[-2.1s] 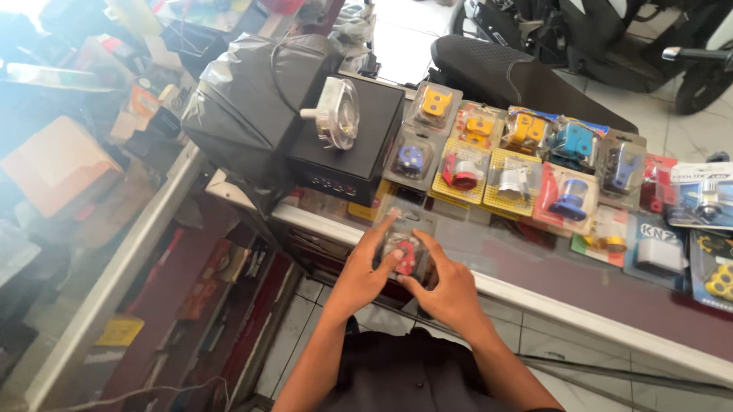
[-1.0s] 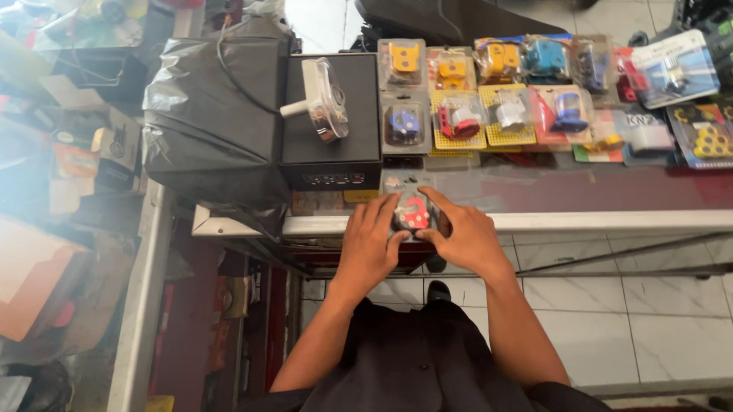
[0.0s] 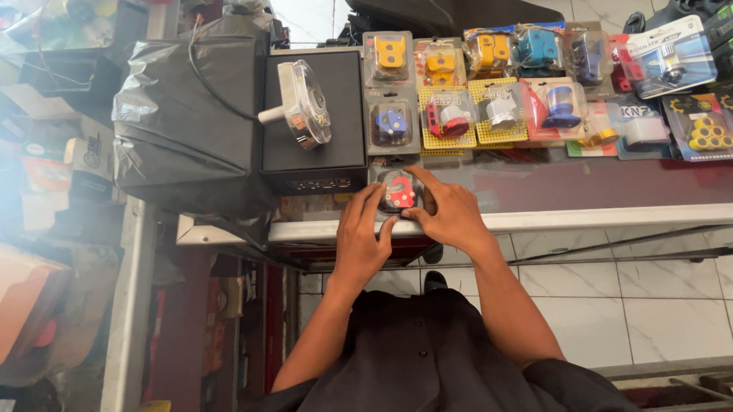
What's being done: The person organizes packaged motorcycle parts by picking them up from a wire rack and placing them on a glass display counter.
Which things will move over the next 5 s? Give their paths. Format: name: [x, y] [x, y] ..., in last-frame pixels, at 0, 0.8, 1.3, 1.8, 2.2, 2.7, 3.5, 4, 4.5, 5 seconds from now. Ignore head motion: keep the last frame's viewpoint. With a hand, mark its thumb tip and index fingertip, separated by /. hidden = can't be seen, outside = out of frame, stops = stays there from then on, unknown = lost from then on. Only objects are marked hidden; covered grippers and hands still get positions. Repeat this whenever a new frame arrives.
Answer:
left hand: [394, 220]/[383, 184] [394, 215]/[384, 185] [399, 222]/[387, 204] [581, 272]/[595, 249] outside outside outside outside outside outside
right hand: [404, 216]/[408, 168] [407, 216]/[413, 166] [410, 220]/[419, 176] [591, 287]/[600, 255] outside outside outside outside outside outside

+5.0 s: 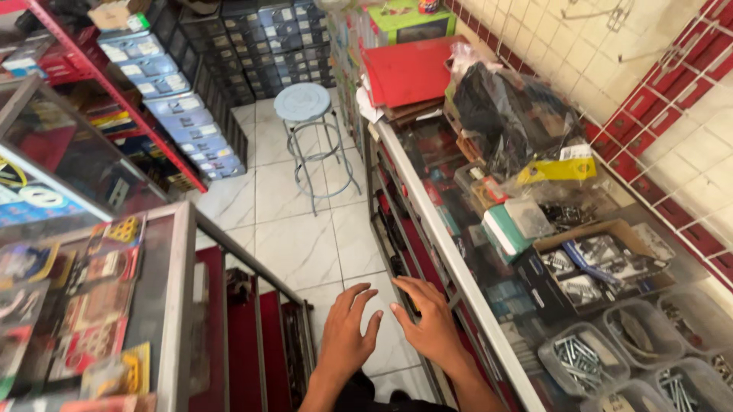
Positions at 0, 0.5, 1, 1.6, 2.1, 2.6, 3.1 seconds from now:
left hand: [380, 314]/[373, 291] [389, 231]/[387, 212] [350, 183]/[347, 166] [337, 155]/[333, 139] [351, 146]/[351, 129] [379, 110]/[382, 96] [388, 65]/[394, 53]
right hand: [393, 304]/[395, 280] [402, 230]/[406, 207] [368, 183]/[373, 167] [357, 146]/[360, 132] [370, 133]/[375, 123] [391, 108]/[396, 99] [415, 80]/[424, 67]

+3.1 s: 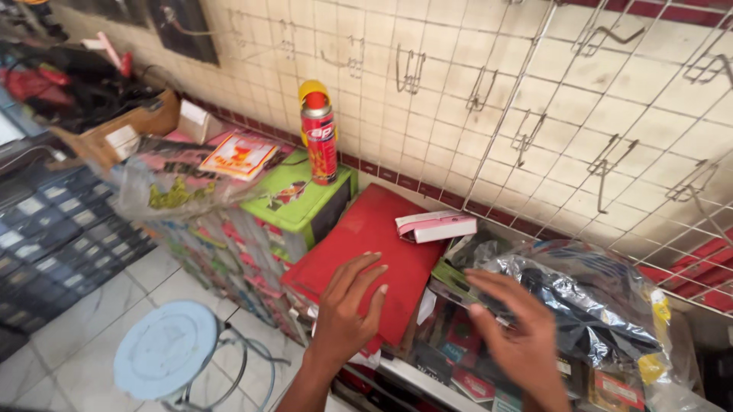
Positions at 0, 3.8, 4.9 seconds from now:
blister pack with dark red part: hidden outside [337, 350]
left hand: [383, 288]/[384, 266] outside [332, 370]/[326, 325]
right hand: [472, 305]/[472, 276] outside [349, 368]/[355, 339]

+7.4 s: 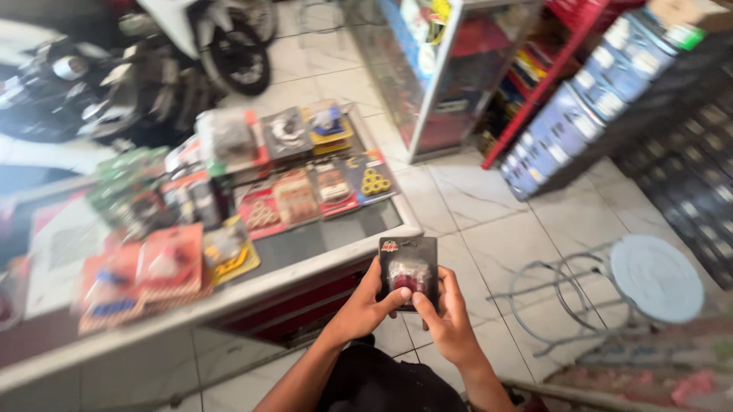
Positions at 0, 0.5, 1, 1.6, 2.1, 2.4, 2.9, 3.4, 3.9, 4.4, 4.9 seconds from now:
blister pack with dark red part: [409, 274] [305, 308] [222, 313] [91, 359] outside outside outside outside outside outside outside
left hand: [407, 292]/[401, 253] [306, 325]/[293, 292] [222, 328]/[208, 304] [82, 375]/[71, 352] outside outside outside outside outside outside outside
right hand: [417, 295]/[422, 273] [319, 324]/[318, 300] [242, 321]/[237, 298] [111, 363]/[107, 339] outside outside outside outside outside outside outside

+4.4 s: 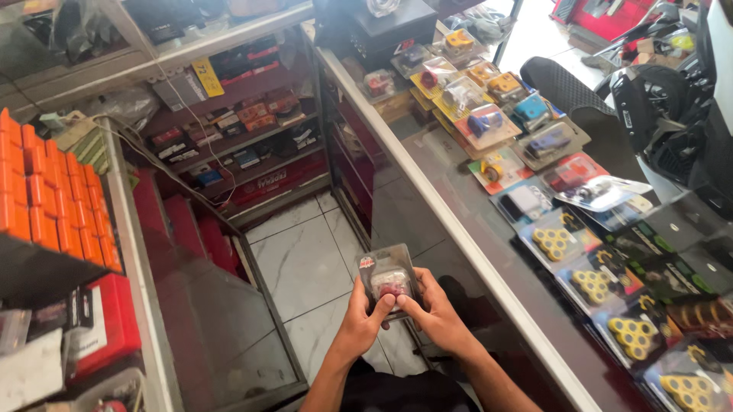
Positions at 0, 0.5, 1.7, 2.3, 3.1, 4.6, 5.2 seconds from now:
blister pack with dark red part: [389, 282] [331, 224] [323, 121] [357, 94] [371, 73] [382, 59] [384, 59]
left hand: [391, 295]/[381, 267] [326, 231]/[323, 210] [306, 104]/[306, 92] [339, 82]/[336, 48] [348, 46]/[364, 35] [356, 36]/[364, 31] [359, 37]/[368, 34]
right hand: [400, 297]/[400, 276] [332, 232]/[335, 212] [338, 91]/[335, 91] [373, 78]/[372, 74] [371, 76]/[373, 71] [375, 57]/[395, 59] [375, 57]/[393, 60]

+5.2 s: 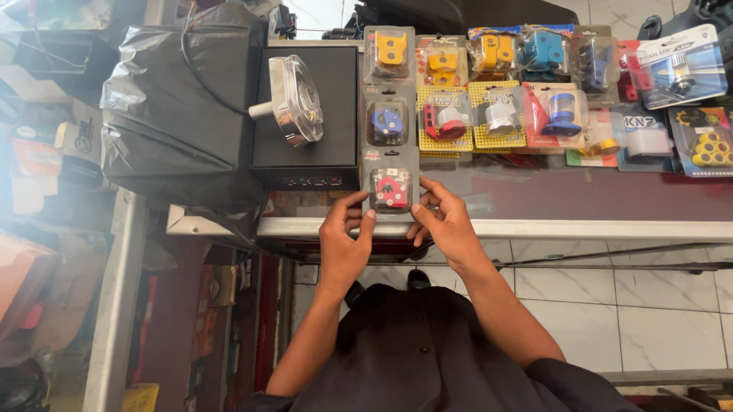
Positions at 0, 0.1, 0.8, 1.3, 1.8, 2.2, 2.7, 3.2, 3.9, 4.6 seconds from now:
left hand: [372, 212]/[365, 193] [372, 213]/[364, 192] [369, 221]/[362, 206] [379, 220]/[366, 206] [547, 271]/[552, 265] [729, 355]/outside outside outside outside outside
right hand: [413, 206]/[413, 178] [412, 207]/[413, 178] [424, 232]/[442, 197] [487, 260]/[485, 236] [595, 301]/[595, 276] outside outside outside outside outside

